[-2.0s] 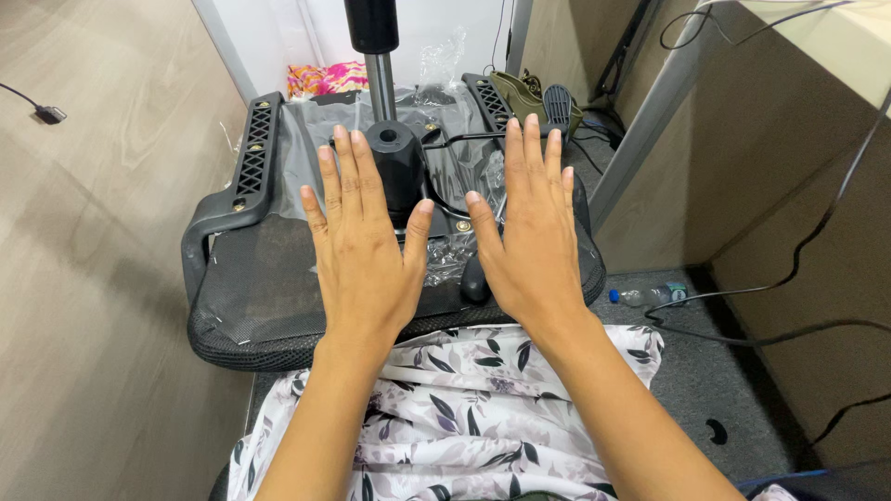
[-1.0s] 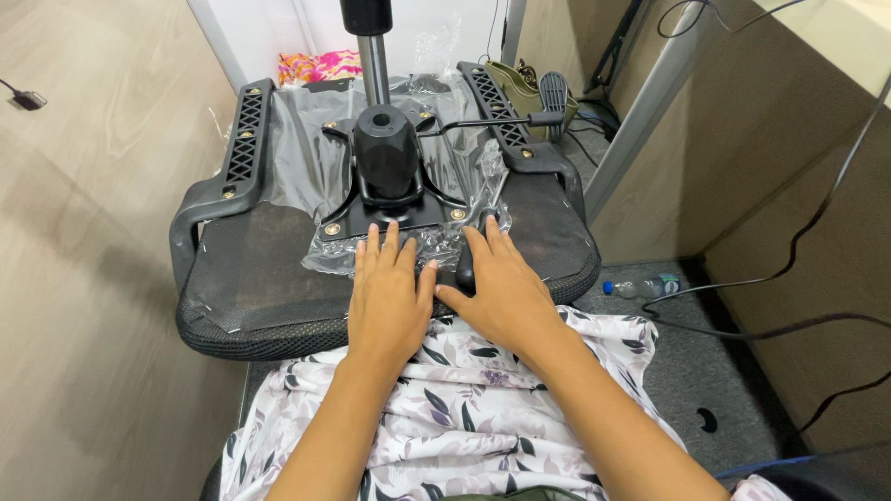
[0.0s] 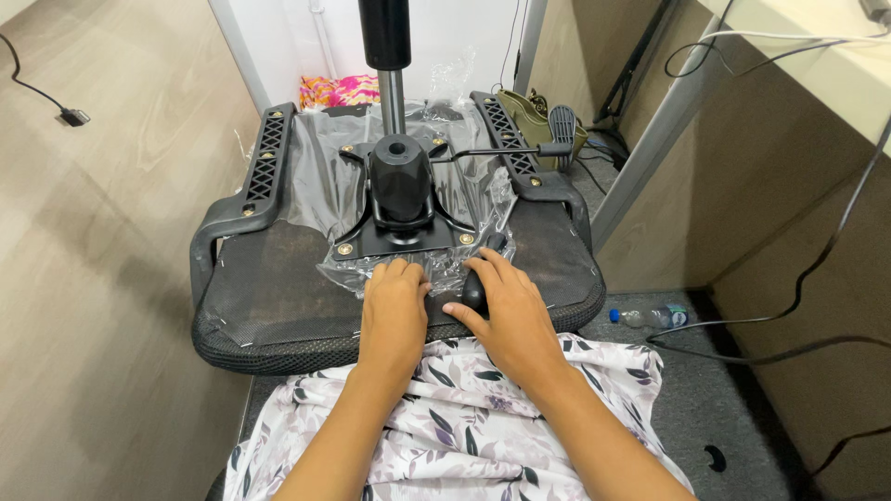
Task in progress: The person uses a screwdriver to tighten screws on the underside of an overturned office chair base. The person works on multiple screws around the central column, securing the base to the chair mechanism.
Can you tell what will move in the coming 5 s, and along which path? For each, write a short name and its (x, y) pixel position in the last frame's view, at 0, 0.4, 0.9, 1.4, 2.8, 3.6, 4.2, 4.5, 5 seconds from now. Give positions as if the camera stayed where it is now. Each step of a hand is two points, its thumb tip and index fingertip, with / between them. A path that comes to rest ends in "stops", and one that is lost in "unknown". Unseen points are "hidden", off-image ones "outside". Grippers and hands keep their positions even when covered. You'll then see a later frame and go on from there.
black-handled screwdriver: (484, 264) (484, 264) (484, 264) (484, 264) (484, 264) (554, 231) (547, 179) (505, 178) (504, 166)
left hand: (427, 286)/(424, 286) (447, 306)/(425, 261) (283, 262)/(229, 248) (261, 276)/(203, 300) (309, 255)/(273, 236) (426, 243)/(384, 194) (505, 299)/(514, 272) stops
right hand: (449, 312)/(473, 264) (450, 308)/(466, 257) (544, 226)/(569, 209) (563, 236)/(594, 255) (530, 244)/(540, 196) (535, 240)/(562, 222) (600, 148)/(637, 99) (544, 150)/(550, 95) (505, 94)/(548, 69)

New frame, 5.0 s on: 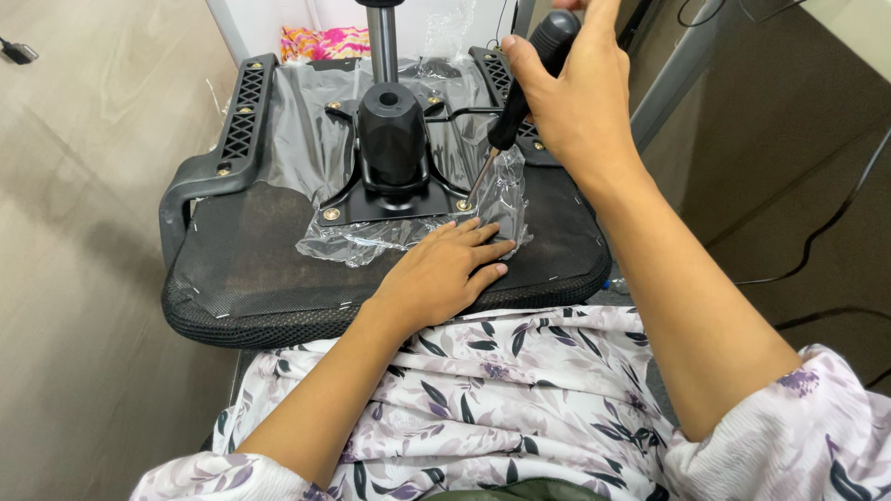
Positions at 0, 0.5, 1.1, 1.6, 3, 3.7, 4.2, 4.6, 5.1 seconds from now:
black-handled screwdriver: (514, 109) (509, 105) (507, 100) (505, 98) (493, 99) (478, 131) (502, 102) (502, 94) (487, 101)
left hand: (501, 272)/(508, 244) (500, 271)/(508, 241) (501, 270)/(507, 240) (501, 270)/(506, 240) (503, 269)/(508, 240) (501, 270)/(507, 239) (502, 270)/(509, 240) (462, 166)/(447, 142) (485, 110)/(489, 92)
right hand: (507, 38)/(557, 9) (499, 48)/(540, 7) (498, 39)/(537, 4) (497, 36)/(534, 2) (498, 39)/(506, 6) outside/(493, 13) outside/(518, 15) outside/(500, 23) outside/(497, 16)

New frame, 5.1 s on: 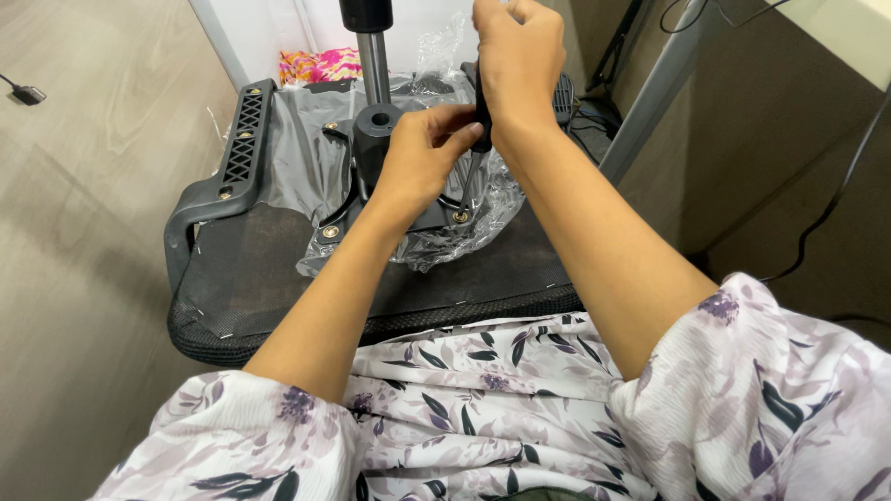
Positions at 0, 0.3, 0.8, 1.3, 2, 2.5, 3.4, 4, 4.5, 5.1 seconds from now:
black-handled screwdriver: (482, 118) (478, 144) (480, 109) (477, 109) (468, 121) (472, 109) stops
left hand: (479, 128)/(484, 110) (483, 133)/(484, 112) (483, 137)/(482, 119) (484, 141)/(481, 120) (479, 142)/(480, 124) (476, 144)/(477, 140) (477, 141)/(483, 132) stops
right hand: outside/(487, 37) outside/(488, 42) outside/(482, 36) outside/(475, 33) outside/(464, 44) outside/(467, 34) outside/(477, 31) outside/(477, 36) outside/(476, 37) outside/(484, 29)

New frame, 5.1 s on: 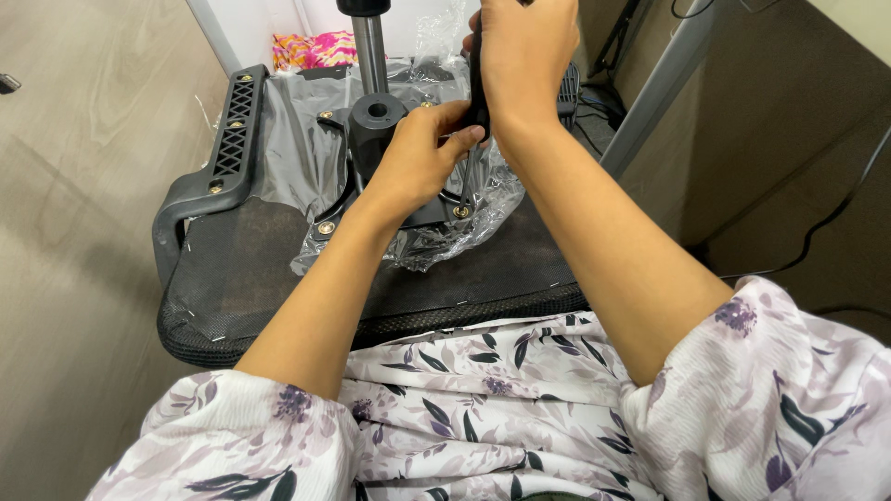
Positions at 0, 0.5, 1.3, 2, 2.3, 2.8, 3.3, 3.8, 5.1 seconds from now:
left hand: (479, 130)/(479, 120) (489, 145)/(471, 129) (490, 143)/(479, 126) (478, 129)/(476, 113) (481, 131)/(471, 119) (478, 126)/(480, 106) (492, 123)/(463, 115) (484, 122)/(475, 105) (469, 116)/(483, 101)
right hand: outside/(485, 14) outside/(479, 30) outside/(470, 27) (446, 2)/(486, 6) (451, 21)/(483, 12) (479, 25)/(452, 13) (455, 43)/(482, 11) (484, 35)/outside (469, 32)/outside

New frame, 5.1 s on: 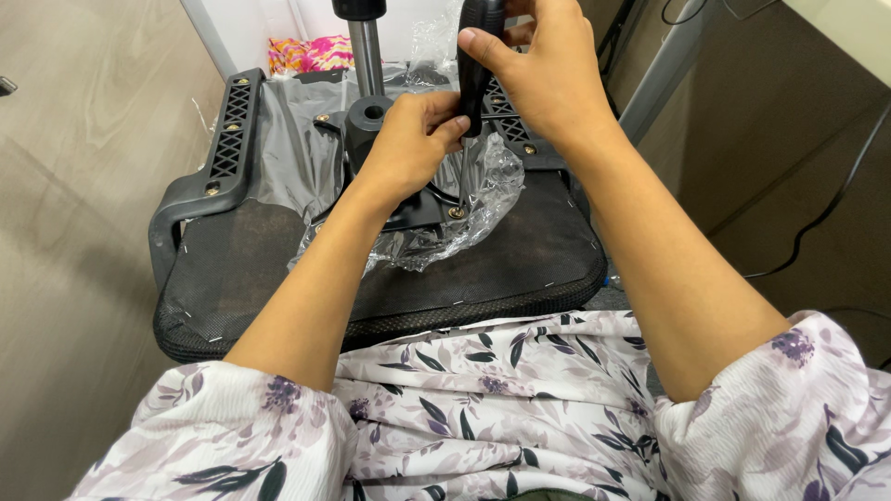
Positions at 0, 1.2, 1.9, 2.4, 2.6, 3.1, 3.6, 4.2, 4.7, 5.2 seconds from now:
left hand: (466, 119)/(481, 105) (477, 129)/(470, 116) (489, 132)/(453, 124) (477, 124)/(469, 104) (491, 135)/(455, 121) (474, 118)/(473, 97) (486, 121)/(477, 96) (495, 130)/(451, 116) (476, 128)/(470, 109) (497, 139)/(453, 125)
right hand: (467, 37)/outside (469, 32)/(483, 12) (448, 42)/(482, 20) (479, 28)/(465, 7) (455, 37)/(478, 8) (489, 30)/outside (474, 26)/(469, 5) (462, 43)/(511, 9) (478, 34)/outside (453, 44)/outside

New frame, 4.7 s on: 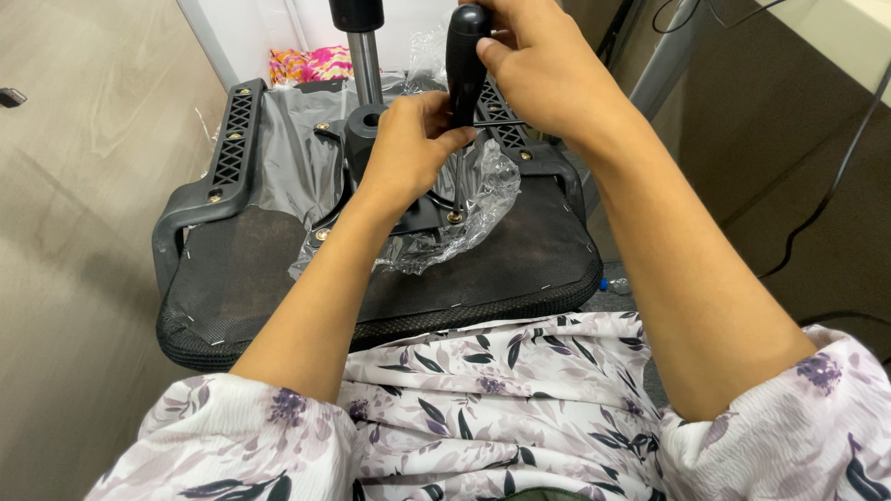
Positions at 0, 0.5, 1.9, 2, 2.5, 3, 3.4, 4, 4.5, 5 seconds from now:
left hand: (471, 133)/(465, 115) (491, 144)/(448, 131) (464, 132)/(462, 103) (464, 132)/(460, 105) (477, 132)/(459, 120) (474, 133)/(463, 114) (488, 143)/(445, 137) (469, 131)/(455, 120) (476, 130)/(440, 127) (474, 138)/(456, 127)
right hand: (471, 43)/(457, 5) (446, 53)/(478, 7) (484, 32)/outside (478, 32)/(468, 5) (461, 41)/(509, 13) (471, 47)/(461, 2) (446, 64)/outside (439, 59)/(450, 14) (448, 58)/outside (437, 55)/(449, 19)

